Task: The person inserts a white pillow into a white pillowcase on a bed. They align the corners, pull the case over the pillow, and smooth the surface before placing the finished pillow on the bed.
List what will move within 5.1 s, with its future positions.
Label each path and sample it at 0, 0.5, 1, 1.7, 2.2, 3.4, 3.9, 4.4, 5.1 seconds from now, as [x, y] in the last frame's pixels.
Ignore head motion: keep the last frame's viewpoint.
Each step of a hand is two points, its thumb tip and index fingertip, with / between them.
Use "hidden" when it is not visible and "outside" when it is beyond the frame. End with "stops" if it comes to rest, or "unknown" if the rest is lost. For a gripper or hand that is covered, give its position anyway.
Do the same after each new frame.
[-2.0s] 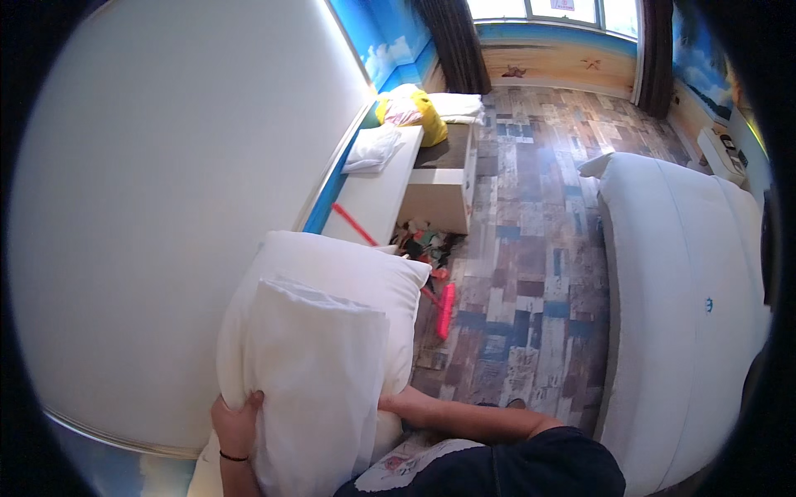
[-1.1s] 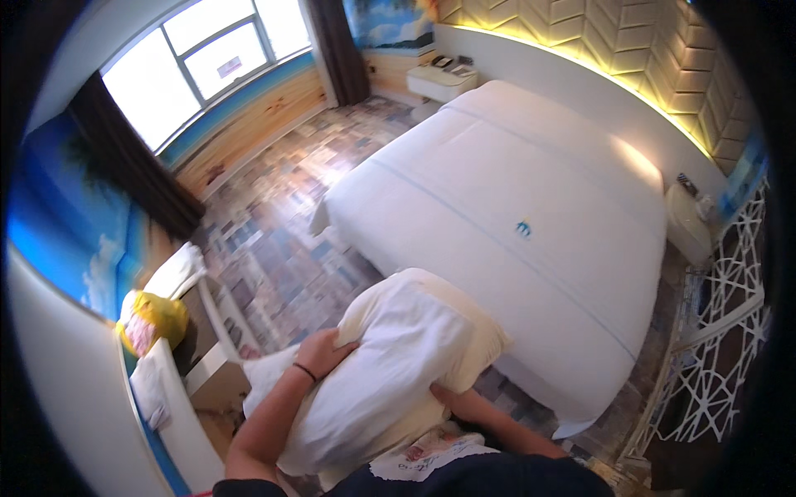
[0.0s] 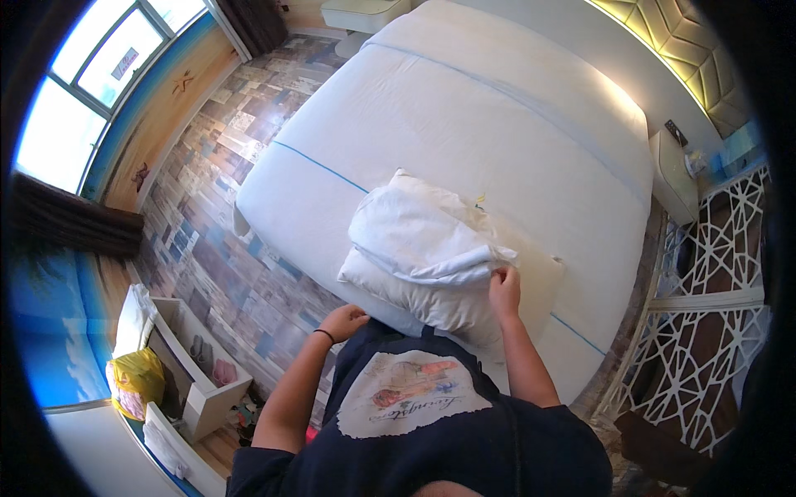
white pillowcase: [417, 236] [417, 234] [450, 206] [422, 212] [449, 258] [447, 241] [449, 255] [438, 253] [456, 257]
white pillowcase: [466, 258] [478, 270] [586, 277] [593, 281] stops
left hand: [367, 318]/[362, 316] [442, 277]/[438, 260] [398, 185]/[413, 177] [354, 201]/[375, 190] [426, 255]/[421, 240] [437, 268]/[433, 259] [433, 261]/[432, 264] [407, 243]/[415, 246] [385, 254]/[394, 259]
right hand: [494, 270]/[500, 270] [476, 289]/[488, 289] [643, 290]/[636, 277] [444, 262]/[453, 221] [424, 256]/[410, 236] [456, 252]/[451, 261] [458, 252]/[449, 258] [474, 242]/[466, 248] [514, 242]/[527, 229]

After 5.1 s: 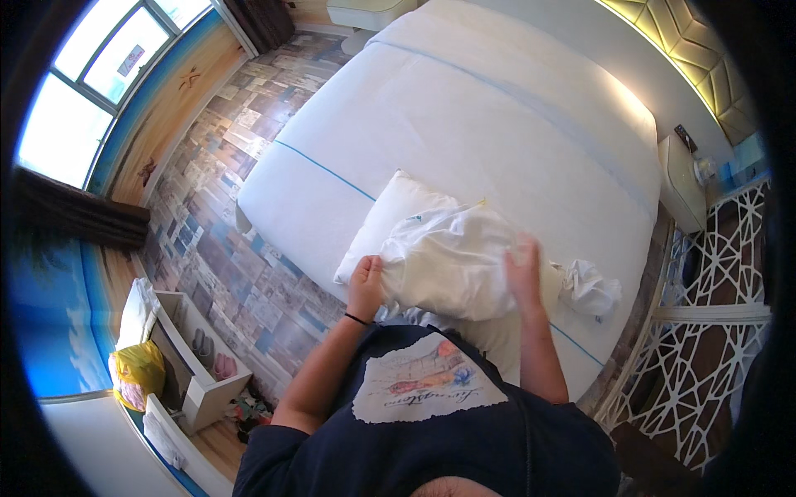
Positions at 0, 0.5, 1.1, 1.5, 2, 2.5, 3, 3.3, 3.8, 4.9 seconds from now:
white pillow: [398, 217] [398, 217] [398, 217] [398, 217] [398, 217] [398, 217] [398, 217] [398, 217] [398, 217] [420, 261]
white pillowcase: [448, 263] [426, 257] [433, 247] [410, 249] [392, 269] [450, 270] [403, 260] [319, 237] [291, 177] [322, 204]
left hand: [376, 259]/[385, 264] [316, 245]/[328, 250] [279, 265]/[287, 260] [279, 273]/[290, 261] [249, 310]/[260, 304] [420, 272]/[403, 240] [299, 237]/[314, 226] [204, 232]/[213, 220] [242, 269]/[242, 261] [362, 282]/[370, 296]
right hand: [509, 249]/[522, 236] [506, 241]/[499, 243] [558, 256]/[565, 253] [410, 267]/[413, 267] [452, 253]/[438, 255] [447, 292]/[434, 291] [526, 292]/[530, 286] [400, 138]/[387, 143] [339, 110]/[343, 110] [393, 250]/[394, 237]

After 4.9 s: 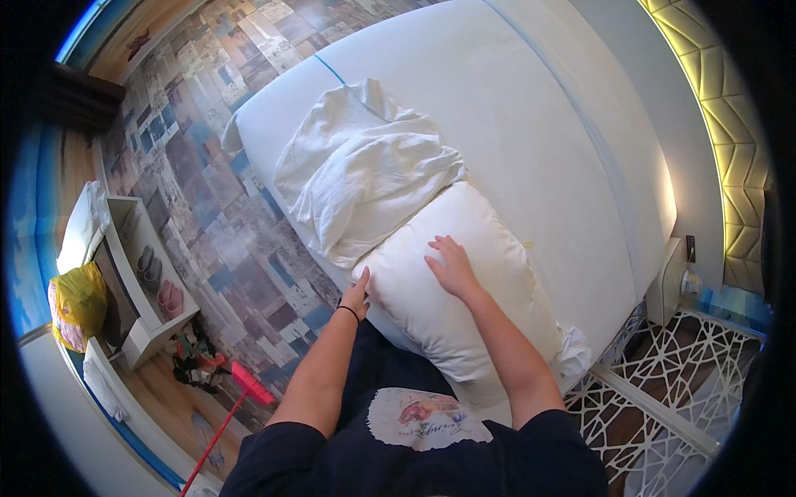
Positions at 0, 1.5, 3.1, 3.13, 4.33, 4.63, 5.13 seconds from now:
white pillow: [448, 280] [457, 302] [503, 332] [504, 336] [507, 340] [515, 337] [508, 332]
white pillowcase: [361, 171] [361, 171] [434, 284] [442, 292] [467, 305] [470, 311] [465, 322]
left hand: [368, 269]/[365, 280] [405, 286]/[402, 292] [429, 286]/[433, 278] [433, 282]/[438, 274] [436, 324]/[439, 314] [453, 358]/[460, 345] [482, 363]/[489, 347]
right hand: [427, 261]/[431, 244] [395, 318]/[410, 285] [445, 319]/[446, 300] [444, 320]/[445, 301] [435, 325]/[438, 305] [440, 318]/[447, 296] [436, 311]/[441, 294]

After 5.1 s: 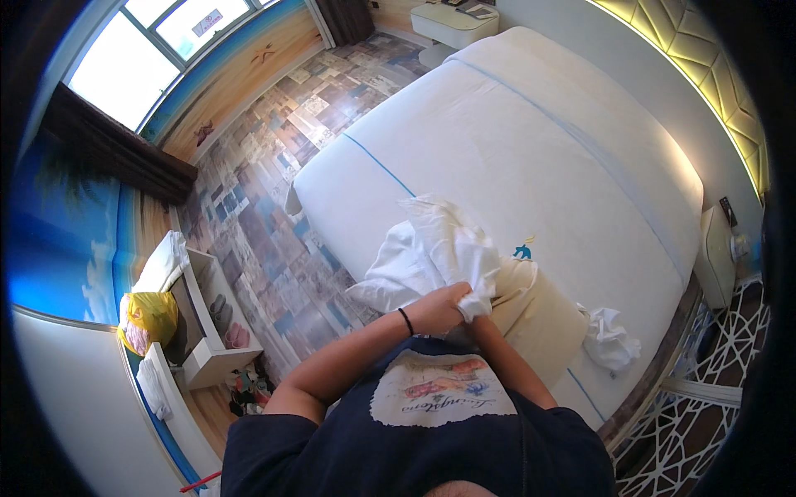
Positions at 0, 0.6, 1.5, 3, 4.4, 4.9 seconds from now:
white pillow: [491, 286] [500, 291] [492, 285] [471, 279] [460, 281] [455, 287]
white pillowcase: [429, 258] [442, 259] [438, 258] [421, 232] [397, 244] [404, 237]
left hand: [465, 310]/[470, 296] [488, 302]/[498, 293] [480, 311]/[483, 292] [398, 267]/[395, 251] [388, 287]/[383, 287] [396, 279]/[401, 279]
right hand: [445, 298]/[446, 282] [443, 315]/[445, 298] [445, 305]/[451, 281] [420, 292]/[415, 277] [380, 286]/[381, 272] [375, 304]/[380, 294]

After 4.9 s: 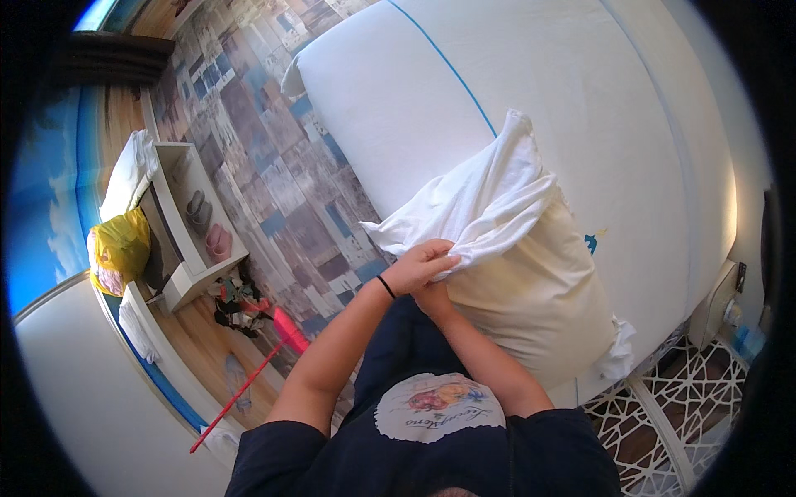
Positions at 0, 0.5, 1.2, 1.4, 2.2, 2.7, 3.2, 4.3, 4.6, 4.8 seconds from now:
white pillow: [516, 273] [512, 266] [516, 261] [518, 261] [515, 264] [517, 259] [525, 263] [606, 292] [579, 291] [582, 291]
white pillowcase: [479, 201] [474, 199] [485, 188] [483, 189] [480, 191] [485, 190] [489, 184] [605, 241] [578, 231] [579, 238]
left hand: [451, 255]/[453, 248] [389, 221]/[384, 224] [415, 220]/[411, 228] [410, 213]/[406, 220] [392, 230]/[407, 229] [426, 246]/[419, 241] [444, 225]/[417, 225] [622, 203]/[623, 219] [566, 183]/[574, 196] [563, 197]/[571, 208]
right hand: [409, 267]/[416, 251] [419, 256]/[419, 244] [438, 229]/[443, 221] [429, 234]/[438, 222] [422, 233]/[426, 223] [445, 238]/[457, 228] [434, 250]/[433, 245] [528, 328]/[525, 328] [525, 369]/[519, 373] [514, 332]/[518, 317]

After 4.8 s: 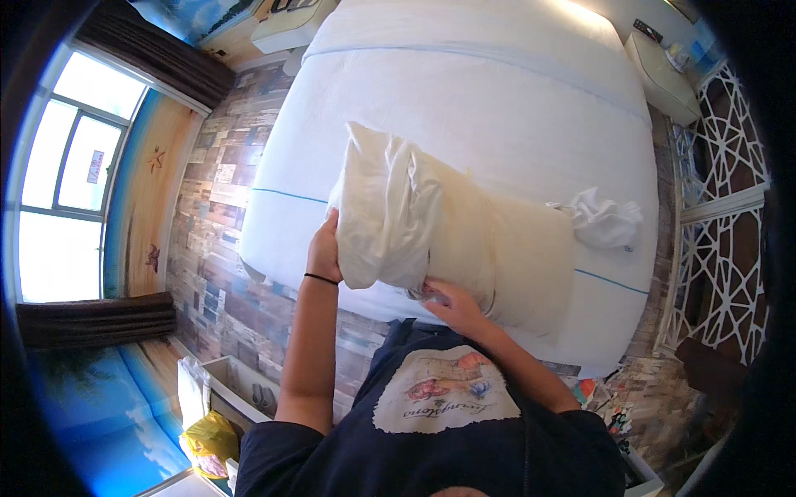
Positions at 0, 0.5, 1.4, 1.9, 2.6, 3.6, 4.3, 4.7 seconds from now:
white pillow: [442, 230] [424, 237] [424, 273] [442, 274] [412, 270] [426, 278] [417, 260] [424, 263]
white pillowcase: [388, 211] [377, 229] [388, 281] [401, 284] [370, 280] [420, 275] [417, 260] [424, 263]
left hand: [337, 210]/[362, 206] [327, 229]/[340, 232] [349, 325]/[341, 326] [362, 230]/[360, 241] [342, 246]/[342, 242] [312, 215]/[308, 217] [359, 318]/[348, 327] [368, 316]/[363, 321]
right hand: [432, 300]/[430, 289] [431, 289]/[429, 287] [433, 259]/[433, 251] [413, 241]/[407, 250] [396, 234]/[380, 246] [531, 256]/[519, 255] [505, 298]/[503, 299] [510, 308]/[506, 312]

